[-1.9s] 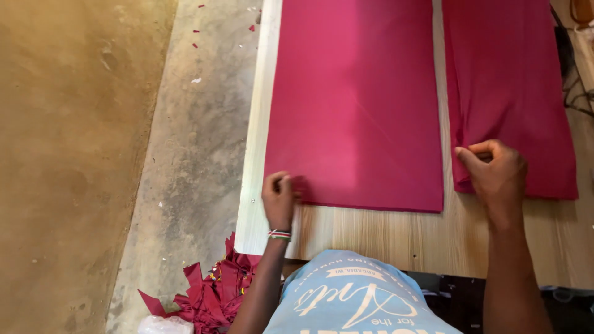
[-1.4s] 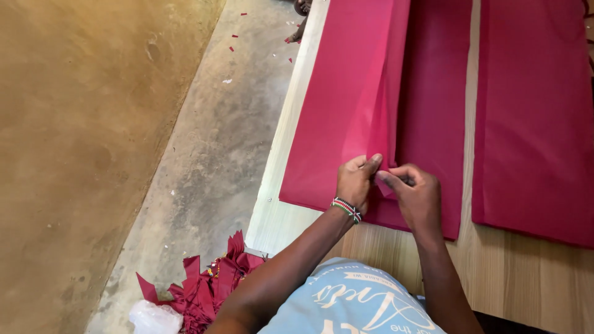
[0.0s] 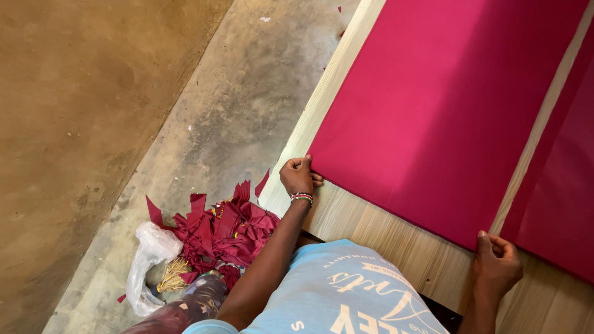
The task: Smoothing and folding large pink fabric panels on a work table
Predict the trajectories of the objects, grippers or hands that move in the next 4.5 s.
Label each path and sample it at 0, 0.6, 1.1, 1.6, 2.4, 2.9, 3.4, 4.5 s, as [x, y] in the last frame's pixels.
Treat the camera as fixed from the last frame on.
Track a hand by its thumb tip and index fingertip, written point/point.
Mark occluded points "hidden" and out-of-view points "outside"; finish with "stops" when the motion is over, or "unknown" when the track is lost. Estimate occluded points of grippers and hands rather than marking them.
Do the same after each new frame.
pink fabric panel: [562, 172] [562, 172] outside outside outside [525, 59] [487, 92] [438, 118]
left hand: [308, 155]/[308, 164] [305, 154]/[305, 164] [294, 165]/[296, 168] [334, 146]/[336, 145] [460, 144]/[453, 126] [528, 89]/[524, 92] [320, 134]/[322, 135] [316, 156]/[318, 160]
right hand: [483, 232]/[486, 239] [494, 231]/[498, 239] [530, 229]/[536, 227] [545, 205]/[551, 211] outside [546, 128]/[529, 107] [535, 241]/[535, 230] [508, 245]/[513, 254]

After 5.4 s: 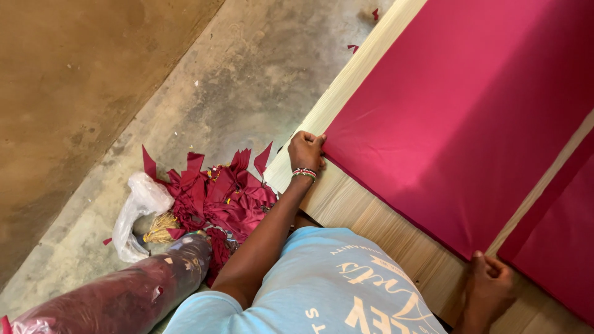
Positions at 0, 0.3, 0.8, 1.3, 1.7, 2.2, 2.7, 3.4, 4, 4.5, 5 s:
pink fabric panel: [464, 121] [492, 124] [526, 106] [526, 106] [526, 106] hidden hidden hidden hidden hidden hidden
pink fabric panel: [562, 232] [562, 232] outside outside [499, 110] [500, 126] [475, 129] [485, 127] [516, 121] stops
pink fabric panel: hidden hidden hidden hidden outside outside outside [577, 226] outside outside outside
left hand: [324, 135]/[316, 144] [319, 137]/[315, 144] [314, 138]/[315, 142] [450, 164]/[449, 169] [446, 149]/[440, 158] [329, 131]/[327, 137] [328, 137]/[329, 144] [324, 136]/[323, 143] [307, 140]/[309, 142] [445, 168]/[443, 166] [424, 126]/[419, 112]
right hand: [482, 254]/[488, 262] [507, 243]/[535, 251] [536, 252]/[541, 255] [530, 210]/[531, 212] [462, 180]/[470, 177] [517, 249]/[520, 253] [491, 250]/[494, 255] [518, 252]/[526, 255] [537, 246]/[544, 254] [506, 201]/[513, 209] outside

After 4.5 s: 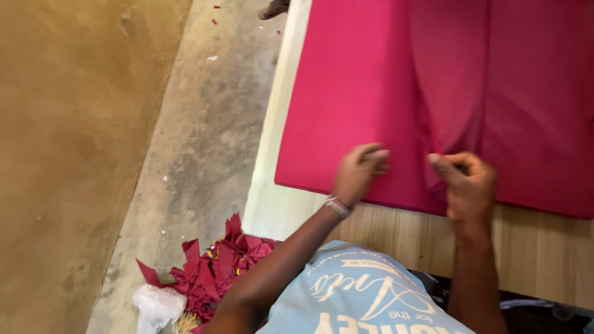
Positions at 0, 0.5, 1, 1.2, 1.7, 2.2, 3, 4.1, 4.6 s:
pink fabric panel: [478, 93] [475, 75] [445, 23] [404, 72] [359, 114] [367, 125] [361, 124] [389, 111] [389, 111]
pink fabric panel: hidden hidden [532, 83] [532, 83] [532, 83] [532, 83] [532, 83] [544, 116] [395, 77]
left hand: [379, 152]/[379, 152] [338, 130]/[331, 121] [463, 44]/[450, 54] [322, 80]/[320, 87] [285, 162]/[287, 171] [283, 174]/[286, 173] [279, 172]/[280, 180] [286, 167]/[287, 165] [387, 143]/[388, 143]
right hand: [434, 156]/[443, 159] [536, 155]/[548, 152] [494, 82]/[464, 58] [467, 122]/[498, 99] [495, 189]/[491, 193] [498, 194]/[496, 200] [463, 197]/[472, 204] [517, 169]/[525, 172] [393, 164]/[395, 161]

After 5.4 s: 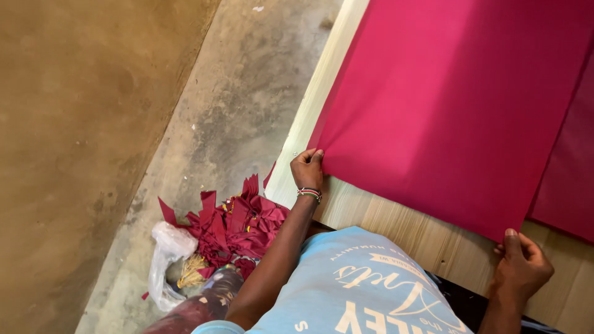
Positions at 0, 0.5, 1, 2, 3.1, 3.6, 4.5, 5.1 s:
pink fabric panel: [455, 111] [438, 109] [436, 110] [437, 97] [437, 97] [437, 97] hidden hidden
pink fabric panel: [571, 167] [571, 167] [571, 167] outside outside [505, 74] [434, 100] [427, 101]
left hand: [321, 149]/[323, 152] [311, 147]/[313, 153] [309, 143]/[310, 152] [338, 146]/[339, 144] outside [472, 49]/[497, 35] [325, 143]/[323, 143] [313, 140]/[314, 143]
right hand: [512, 228]/[513, 231] [498, 221]/[501, 235] [491, 216]/[498, 236] [561, 196]/[565, 198] outside outside [543, 215]/[546, 218] [512, 213]/[518, 220]

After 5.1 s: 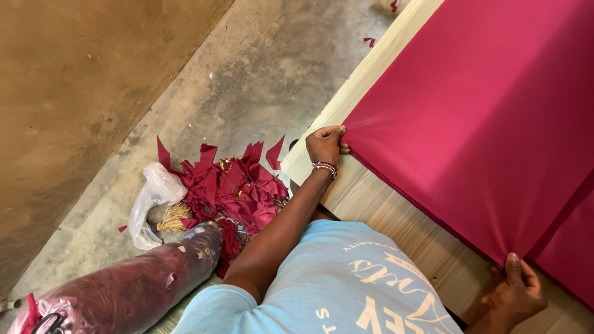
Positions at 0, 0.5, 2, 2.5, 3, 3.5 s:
pink fabric panel: [478, 121] [478, 121] [475, 67] hidden hidden hidden
pink fabric panel: [571, 246] [571, 246] [573, 86] [509, 114] [491, 125] [484, 126]
left hand: [345, 125]/[345, 129] [342, 127]/[339, 134] [496, 161]/[494, 161] [366, 91]/[349, 113] [348, 129]/[349, 136] [342, 126]/[341, 135]
right hand: [515, 252]/[517, 260] [500, 249]/[504, 254] [514, 183]/[520, 184] [546, 248]/[545, 251] [510, 251]/[514, 256] [504, 246]/[507, 254]

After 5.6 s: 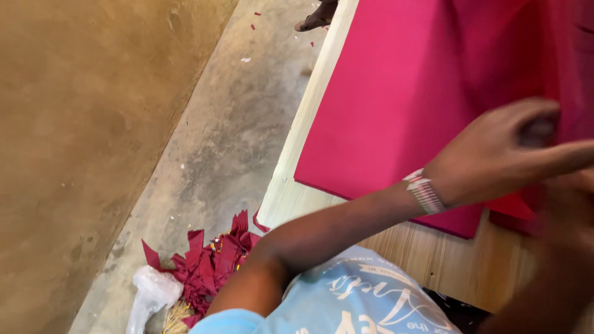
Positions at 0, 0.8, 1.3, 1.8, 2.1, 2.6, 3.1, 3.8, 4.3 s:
pink fabric panel: [520, 65] [410, 110] [396, 130] [376, 131] [374, 129] [369, 129] [407, 104] stops
pink fabric panel: hidden [478, 195] [478, 195] [478, 195] [478, 195] [478, 195] [519, 141] [576, 111] [500, 103]
left hand: [558, 132]/[535, 129] [327, 129]/[325, 141] [311, 168]/[311, 175] [301, 170]/[303, 174] [300, 169]/[302, 175] [297, 172]/[297, 179] [292, 183]/[294, 182] [403, 162]/[407, 161] [453, 146]/[447, 141]
right hand: [523, 169]/[543, 169] [538, 195]/[543, 197] [526, 238]/[523, 242] [502, 236]/[495, 242] [489, 236]/[484, 241] [489, 237]/[491, 243] [518, 218]/[527, 216] [500, 174]/[508, 176] [496, 171]/[494, 173]

